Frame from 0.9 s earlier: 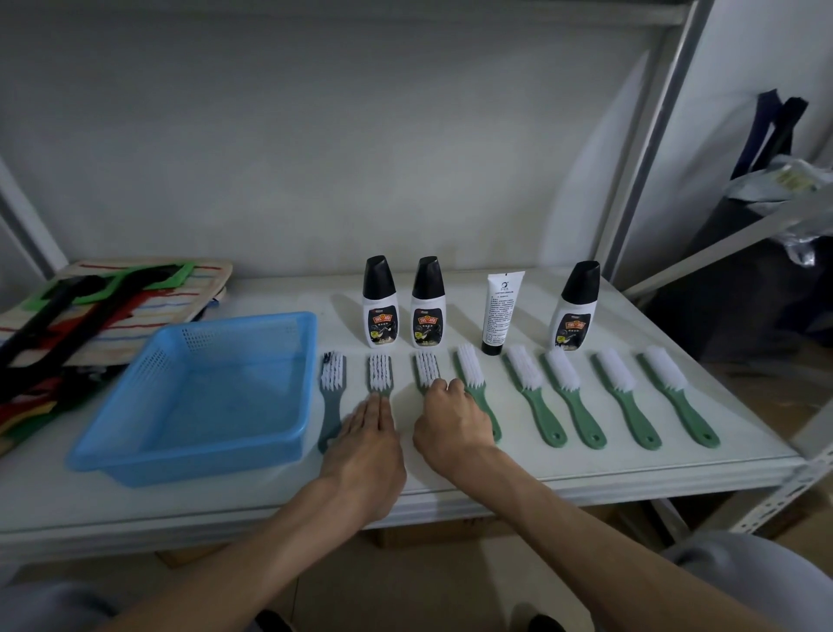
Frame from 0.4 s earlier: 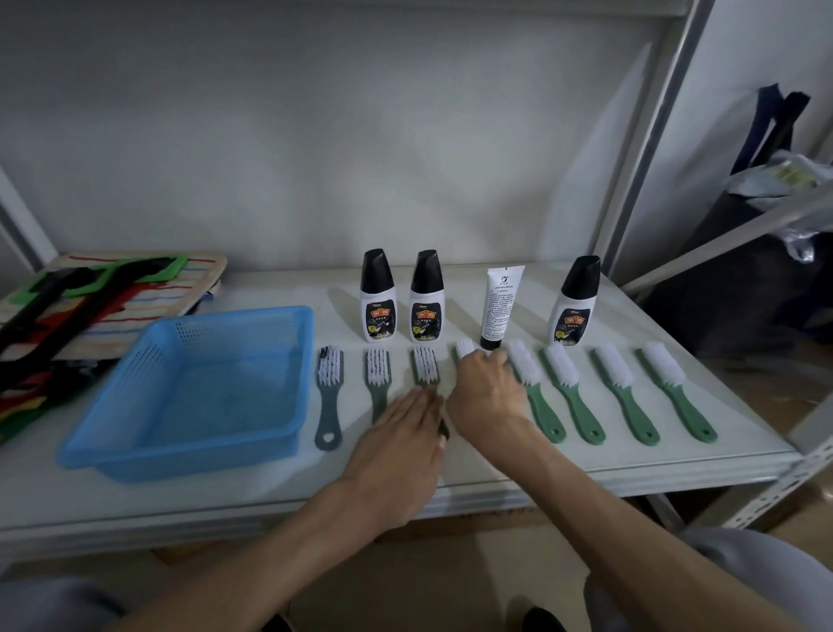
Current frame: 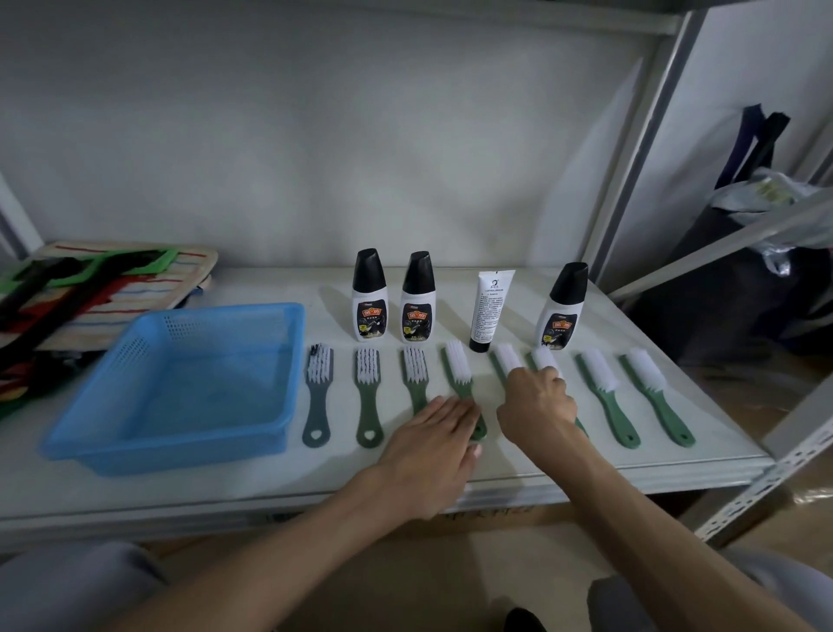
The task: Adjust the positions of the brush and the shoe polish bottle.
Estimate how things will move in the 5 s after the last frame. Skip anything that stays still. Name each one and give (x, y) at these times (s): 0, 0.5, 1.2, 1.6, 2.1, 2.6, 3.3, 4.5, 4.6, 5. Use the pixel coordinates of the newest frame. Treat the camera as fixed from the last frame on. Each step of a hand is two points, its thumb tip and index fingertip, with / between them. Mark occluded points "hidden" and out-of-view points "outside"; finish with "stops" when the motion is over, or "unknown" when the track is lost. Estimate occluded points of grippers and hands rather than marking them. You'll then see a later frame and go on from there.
white shoe polish bottle with black cap: (370, 297) (370, 297) (370, 297) (369, 290) (344, 282) stops
white shoe polish bottle with black cap: (418, 298) (418, 298) (418, 298) (414, 289) (395, 281) stops
white shoe polish bottle with black cap: (562, 306) (562, 306) (562, 306) (562, 306) (562, 306) (562, 306) (562, 305) (443, 277) stops
white tube with black cap: (489, 309) (489, 309) (489, 309) (489, 309) (489, 309) (489, 309) (489, 309) (416, 251) (416, 252) (458, 262)
left hand: (479, 437)/(478, 392) (482, 445)/(484, 400) (366, 268)/(338, 241) (371, 290)/(354, 277) (341, 282)/(328, 274) (345, 283)/(326, 277) (496, 311)/(461, 283) (415, 253)/(409, 244) (415, 252)/(410, 244) (455, 267)/(451, 259)
right hand: (515, 409)/(522, 387) (516, 415)/(519, 395) (421, 320)/(439, 312) (401, 313)/(425, 301) (392, 305)/(406, 294) (406, 317)/(413, 303) (561, 317)/(603, 301) (428, 296)/(449, 291) (433, 302)/(452, 293) (456, 306)/(462, 284)

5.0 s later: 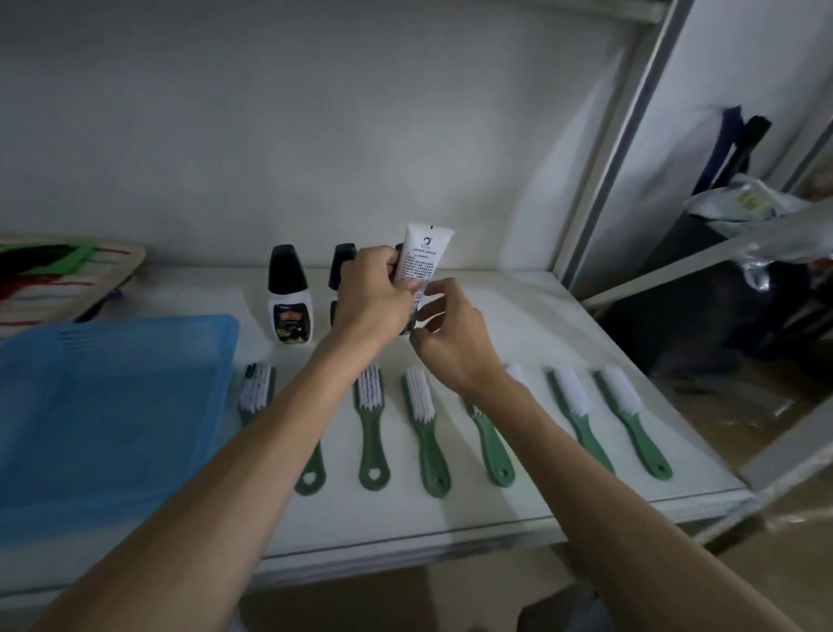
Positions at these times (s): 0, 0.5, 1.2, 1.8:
white tube with black cap: (419, 272) (467, 307) (449, 290) (445, 292)
left hand: (415, 278)/(410, 269) (435, 288)/(437, 270) (358, 258)/(374, 260) (255, 355)/(211, 344)
right hand: (415, 325)/(422, 298) (447, 329)/(468, 324) (436, 312)/(454, 304) (454, 317)/(492, 282)

